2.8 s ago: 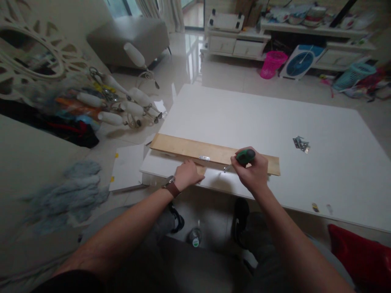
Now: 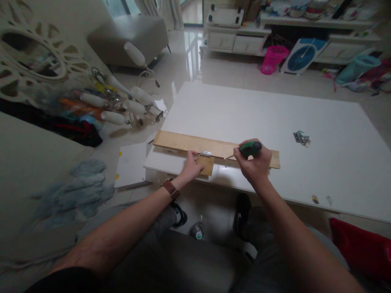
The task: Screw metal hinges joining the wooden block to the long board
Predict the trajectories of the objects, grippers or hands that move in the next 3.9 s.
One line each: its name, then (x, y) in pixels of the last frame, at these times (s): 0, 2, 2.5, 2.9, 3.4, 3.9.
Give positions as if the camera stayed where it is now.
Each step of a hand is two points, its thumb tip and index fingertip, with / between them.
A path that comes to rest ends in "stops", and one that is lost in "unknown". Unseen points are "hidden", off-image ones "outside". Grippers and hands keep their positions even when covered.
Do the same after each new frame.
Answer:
green-handled screwdriver: (247, 149) (229, 142) (223, 135) (223, 135) (218, 136) (218, 135)
left hand: (205, 167)/(197, 155) (203, 159)/(204, 159) (205, 157)/(205, 158) stops
right hand: (236, 149)/(239, 150) (215, 143)/(221, 138) (215, 143)/(222, 131) (213, 142)/(222, 129) (212, 145)/(220, 129) (211, 146)/(216, 131)

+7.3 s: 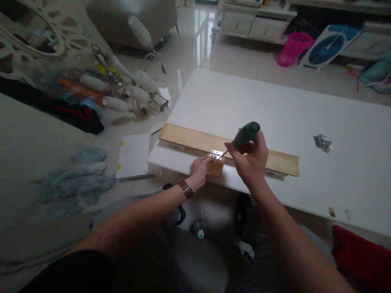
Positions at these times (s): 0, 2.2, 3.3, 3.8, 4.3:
green-handled screwdriver: (243, 137) (237, 137) (237, 136) (241, 139) (235, 133)

